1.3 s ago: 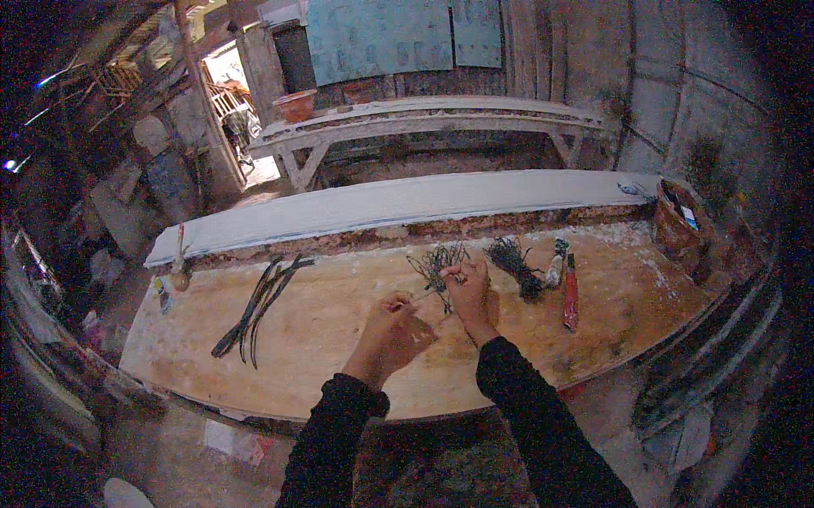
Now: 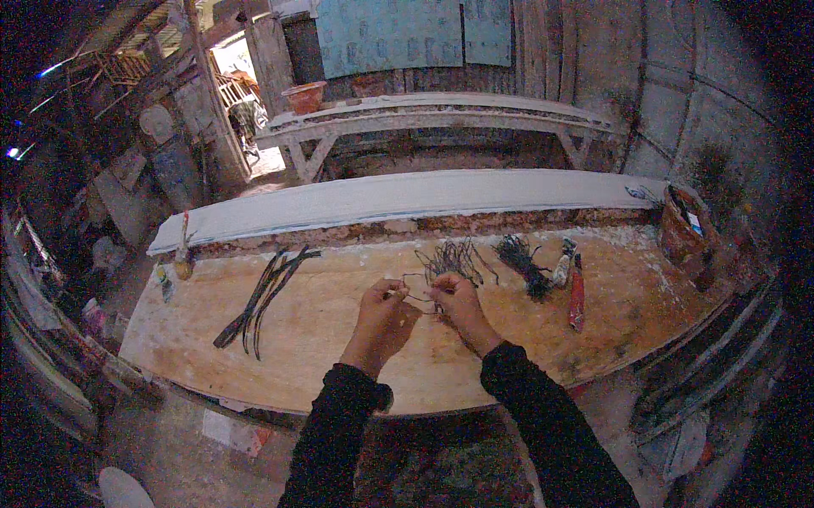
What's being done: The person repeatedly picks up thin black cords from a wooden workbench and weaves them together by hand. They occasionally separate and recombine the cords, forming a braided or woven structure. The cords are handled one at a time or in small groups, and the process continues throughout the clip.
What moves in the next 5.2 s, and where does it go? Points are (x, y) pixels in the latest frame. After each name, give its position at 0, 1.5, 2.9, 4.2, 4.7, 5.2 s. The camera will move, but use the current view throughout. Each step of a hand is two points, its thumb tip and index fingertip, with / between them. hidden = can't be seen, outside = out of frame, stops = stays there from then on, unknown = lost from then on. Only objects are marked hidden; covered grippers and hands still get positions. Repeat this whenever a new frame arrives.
flat black strip: hidden hidden (406, 261) (422, 283) (418, 286) (418, 288)
thin black cord: (417, 290) (387, 302) hidden hidden hidden hidden
left hand: (414, 297)/(411, 293) (365, 275)/(365, 282) (403, 263)/(403, 264) (420, 287)/(425, 286) stops
right hand: (426, 294)/(433, 291) (401, 321)/(404, 322) (423, 278)/(419, 274) (421, 303)/(422, 296) (423, 301)/(423, 297) (423, 295)/(427, 297)

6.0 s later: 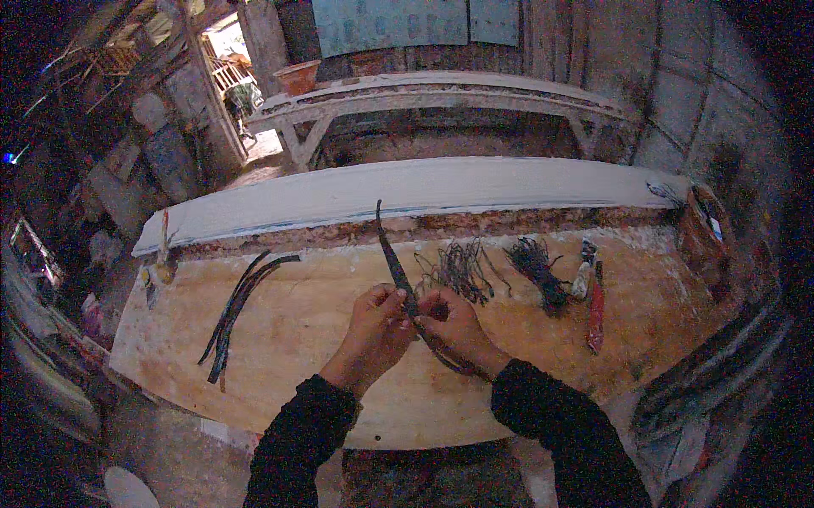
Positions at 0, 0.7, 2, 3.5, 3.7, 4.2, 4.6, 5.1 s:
left hand: (405, 292)/(405, 299) (416, 301)/(411, 289) (414, 302)/(413, 299) (410, 302)/(403, 295) (420, 303)/(416, 294) (424, 305)/(425, 303) (410, 303)/(412, 303) (421, 306)/(417, 295)
right hand: (417, 318)/(421, 306) (421, 310)/(424, 303) (414, 314)/(422, 299) (417, 312)/(419, 318) (420, 304)/(422, 310) (425, 295)/(429, 305) (419, 303)/(423, 303) (414, 314)/(419, 313)

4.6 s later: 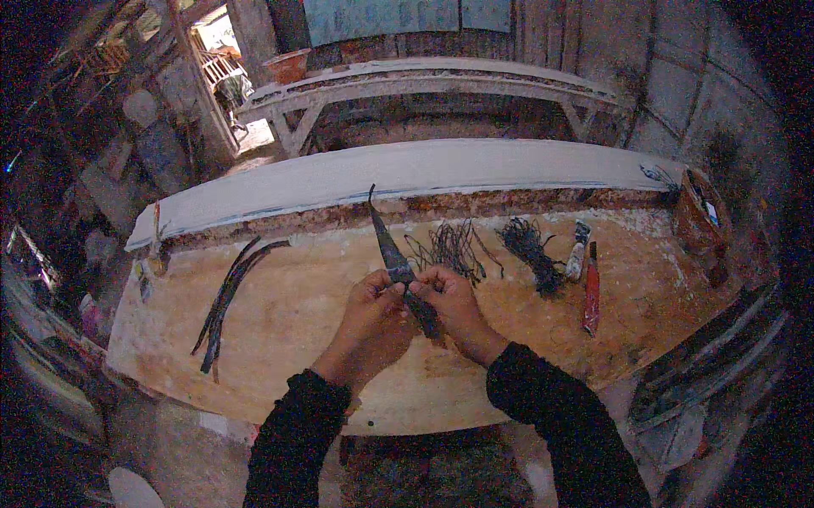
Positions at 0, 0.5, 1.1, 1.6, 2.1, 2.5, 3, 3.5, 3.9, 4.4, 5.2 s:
flat black strip: (401, 273) (399, 272) (396, 271) (379, 262) (376, 260) (408, 271) (414, 278) (410, 302) (415, 304) (404, 303) (408, 319)
left hand: (402, 284)/(404, 285) (412, 287)/(408, 276) (402, 283)/(399, 278) (394, 274)/(395, 272) (386, 270)/(382, 268) (398, 280)/(395, 285) (408, 288)/(406, 291) (400, 279)/(398, 283) (406, 281)/(403, 288) (398, 276)/(392, 284) (407, 289)/(398, 294)
right hand: (411, 285)/(415, 285) (407, 297)/(412, 296) (411, 289)/(415, 291) (400, 311)/(401, 304) (396, 324)/(404, 323) (406, 291)/(415, 296) (416, 279)/(423, 285) (412, 291)/(420, 295) (416, 287)/(420, 297) (421, 275)/(425, 283) (413, 284)/(422, 295)

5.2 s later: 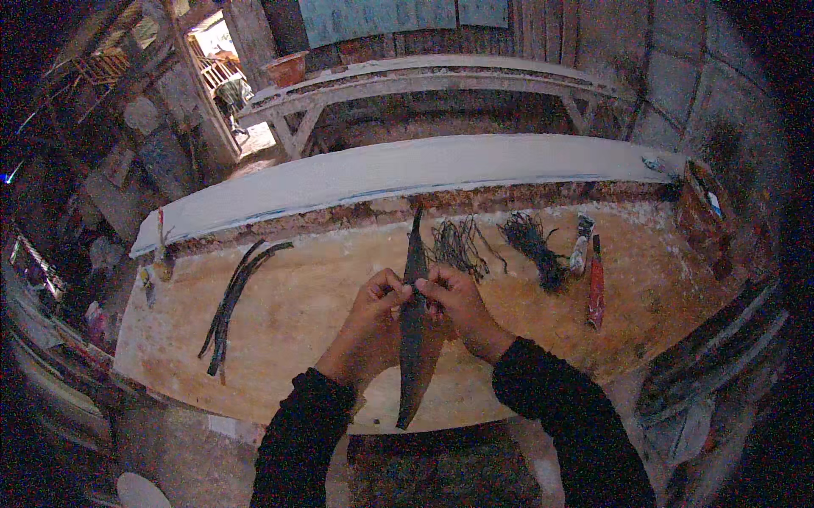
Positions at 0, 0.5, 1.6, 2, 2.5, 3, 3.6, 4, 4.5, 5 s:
flat black strip: (412, 317) (420, 333) (419, 345) (425, 345) (431, 347) (437, 348) (427, 346) (429, 350) (424, 356) (428, 362)
left hand: (410, 287)/(401, 293) (399, 282)/(395, 286) (406, 286)/(408, 288) (405, 284)/(404, 281) (409, 291)/(414, 288) (420, 297)/(418, 289) (409, 287)/(412, 289) (409, 288)/(406, 296) (409, 286)/(407, 291) (415, 301)/(414, 294)
right hand: (416, 283)/(426, 294) (411, 293)/(418, 300) (409, 296)/(413, 301) (413, 292)/(418, 296) (415, 282)/(421, 287) (414, 285)/(422, 292) (418, 278)/(424, 286) (418, 278)/(420, 286) (413, 289)/(422, 294) (408, 299)/(415, 303)

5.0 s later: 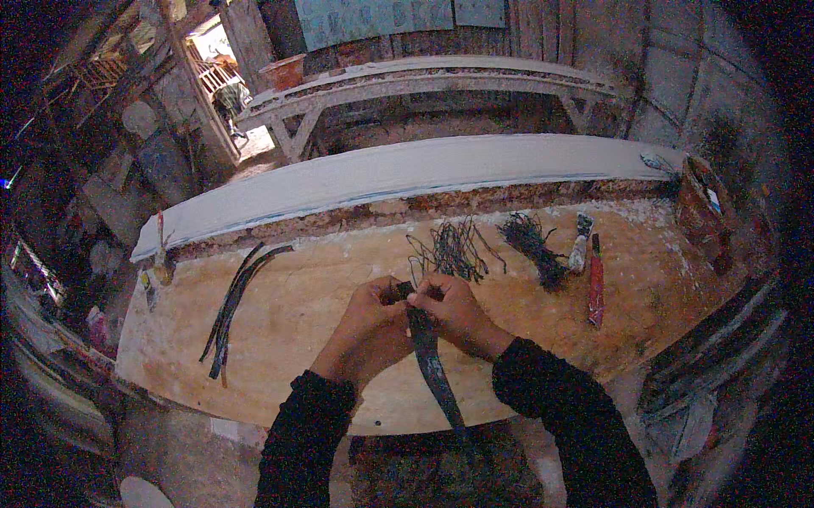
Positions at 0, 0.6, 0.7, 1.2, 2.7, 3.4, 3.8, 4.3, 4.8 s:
flat black strip: (430, 362) (428, 351) (429, 350) (428, 336) (408, 301) (395, 275) (406, 276) (393, 265) (404, 267)
left hand: (416, 301)/(415, 294) (406, 286)/(404, 289) (404, 282)/(402, 288) (395, 273)/(394, 276) (400, 279)/(401, 282) (394, 272)/(394, 275) (406, 284)/(404, 284) (397, 276)/(395, 276) (408, 289)/(406, 278)
right hand: (409, 300)/(417, 304) (414, 282)/(419, 289) (413, 281)/(419, 289) (411, 294)/(416, 301) (408, 297)/(416, 305) (408, 299)/(413, 306) (415, 280)/(416, 292) (408, 297)/(411, 305) (413, 284)/(414, 291)

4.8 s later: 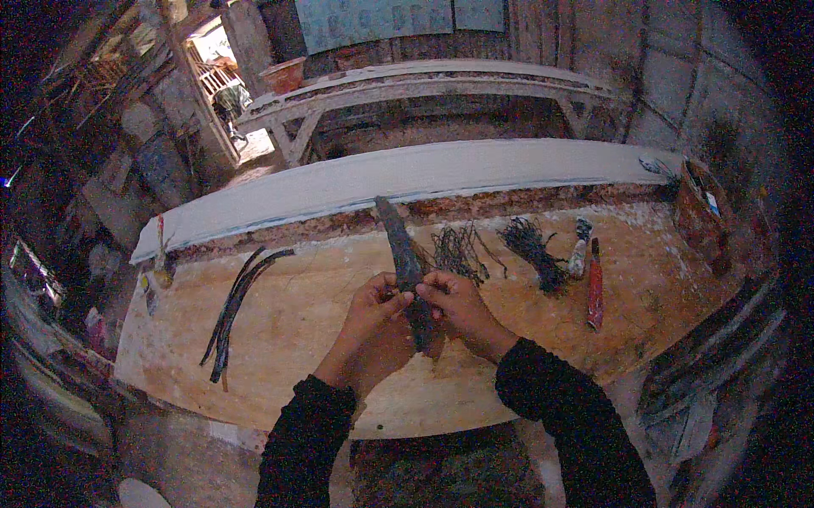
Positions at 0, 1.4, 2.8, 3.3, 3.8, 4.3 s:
flat black strip: (407, 271) (394, 268) (412, 290) (412, 293) stops
left hand: (411, 293)/(409, 282) (396, 285)/(392, 273) (416, 297)/(410, 291) (414, 297)/(414, 293) stops
right hand: (416, 288)/(417, 295) (409, 304)/(419, 308) (420, 294)/(423, 298) (415, 296)/(417, 300) (422, 302)/(424, 304) (419, 301)/(425, 306)

